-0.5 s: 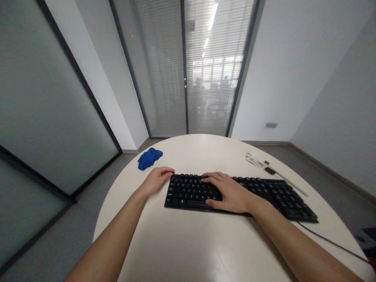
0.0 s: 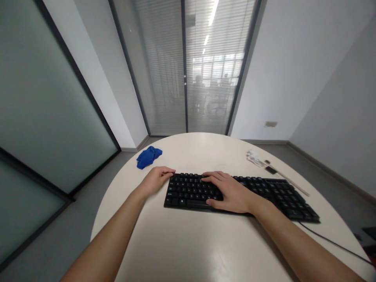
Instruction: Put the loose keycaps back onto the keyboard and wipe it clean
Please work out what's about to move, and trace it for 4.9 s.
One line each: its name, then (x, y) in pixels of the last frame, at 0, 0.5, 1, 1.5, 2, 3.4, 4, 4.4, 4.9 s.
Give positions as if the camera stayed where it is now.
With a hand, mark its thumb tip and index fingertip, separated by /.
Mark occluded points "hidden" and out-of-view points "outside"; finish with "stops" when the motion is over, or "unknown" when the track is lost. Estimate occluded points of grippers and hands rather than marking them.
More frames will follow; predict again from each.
blue cleaning cloth: (148, 157) (148, 157) (148, 157) (148, 157) (148, 157) (150, 154) (165, 157) (166, 158) (168, 158)
left hand: (173, 174)/(176, 173) (173, 175)/(178, 175) (173, 175)/(177, 174) (170, 177)/(179, 175) (180, 171)/(182, 168) (157, 162)/(154, 157) (164, 163)/(161, 168) (164, 167)/(164, 163) (163, 161)/(167, 157)
right hand: (208, 202)/(201, 182) (209, 202)/(201, 182) (209, 203)/(201, 181) (209, 203)/(201, 182) (206, 196)/(200, 179) (200, 207)/(200, 174) (201, 207)/(200, 174) unknown

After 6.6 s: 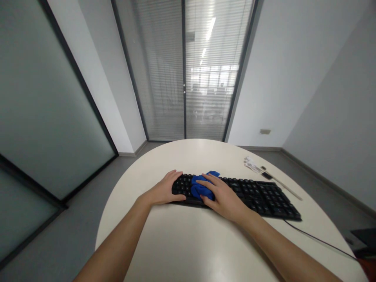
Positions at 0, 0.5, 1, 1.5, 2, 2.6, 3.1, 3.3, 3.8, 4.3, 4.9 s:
blue cleaning cloth: (202, 186) (201, 186) (203, 189) (203, 185) (191, 195) (198, 186) (192, 183) (187, 175) (176, 175) (172, 193) (175, 176)
left hand: (184, 199)/(184, 174) (177, 182)/(181, 172) (171, 173)/(176, 171) (172, 176)/(175, 174) (172, 175)/(174, 173) (172, 175)/(174, 173) (171, 175)/(174, 174) (172, 175)/(174, 173) (169, 177)/(172, 181) (170, 174)/(175, 174) (169, 170)/(173, 173)
right hand: (204, 196)/(197, 182) (204, 193)/(196, 180) (207, 199)/(198, 182) (206, 191)/(200, 176) (197, 205)/(186, 194) (205, 195)/(196, 178) (197, 190)/(191, 176) (191, 181)/(187, 170) (178, 182)/(172, 174) (176, 204)/(169, 193) (177, 181)/(174, 170)

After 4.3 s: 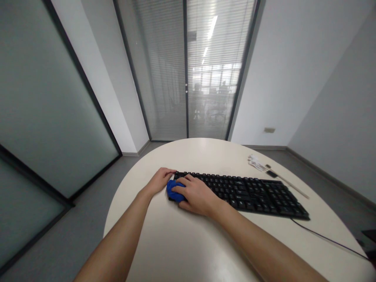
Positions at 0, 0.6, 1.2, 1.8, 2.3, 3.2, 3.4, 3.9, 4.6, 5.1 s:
blue cleaning cloth: (176, 191) (178, 174) (177, 185) (180, 173) (179, 175) (200, 195) (208, 192) (201, 193) (212, 195) (205, 193)
left hand: (174, 173)/(179, 173) (172, 168)/(177, 171) (175, 172)/(178, 177) (178, 186)/(177, 165) unknown
right hand: (179, 202)/(173, 191) (181, 180)/(178, 169) (176, 193)/(173, 183) (180, 176)/(178, 168) (180, 179)/(177, 172) (208, 204)/(196, 199) (214, 203)/(204, 193) (203, 205)/(192, 193) (220, 205)/(207, 198) (212, 202)/(200, 194)

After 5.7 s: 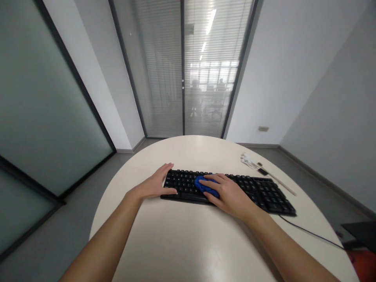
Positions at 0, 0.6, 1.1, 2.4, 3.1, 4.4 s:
blue cleaning cloth: (205, 186) (199, 188) (176, 189) (173, 172) (182, 191) (195, 174)
left hand: (177, 193)/(175, 165) (171, 201)/(171, 166) (168, 203)/(170, 167) (167, 202)/(168, 164) (167, 202)/(169, 167) (183, 195)/(183, 171)
right hand: (206, 192)/(198, 182) (203, 195)/(191, 185) (175, 196)/(167, 190) (175, 177)/(170, 171) (186, 202)/(177, 196) (193, 175)/(194, 173)

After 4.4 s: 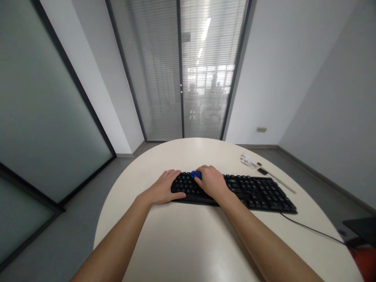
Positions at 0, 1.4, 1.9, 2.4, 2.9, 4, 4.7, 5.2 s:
blue cleaning cloth: (196, 175) (202, 180) (196, 188) (195, 187) (190, 189) (213, 186) (201, 177) (205, 176)
right hand: (195, 176)/(195, 174) (202, 186)/(196, 179) (195, 199)/(187, 190) (196, 194)/(189, 187) (191, 195)/(183, 188) (212, 193)/(204, 182) (205, 180)/(199, 174) (204, 179)/(199, 173)

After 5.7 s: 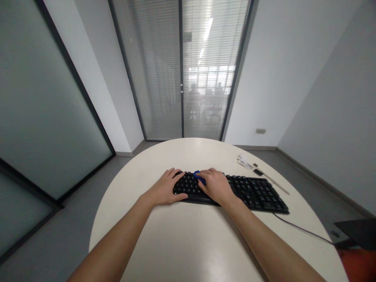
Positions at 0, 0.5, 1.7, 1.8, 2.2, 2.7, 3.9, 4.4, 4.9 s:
blue cleaning cloth: (199, 176) (197, 180) (211, 174) (213, 174) (212, 175) (205, 178) (209, 190) (208, 188) (212, 193)
right hand: (199, 180)/(195, 176) (200, 188)/(191, 185) (212, 177)/(208, 174) (213, 177)/(209, 173) (212, 177)/(208, 172) (207, 182)/(201, 176) (212, 194)/(204, 194) (208, 192)/(201, 190) (214, 196)/(206, 197)

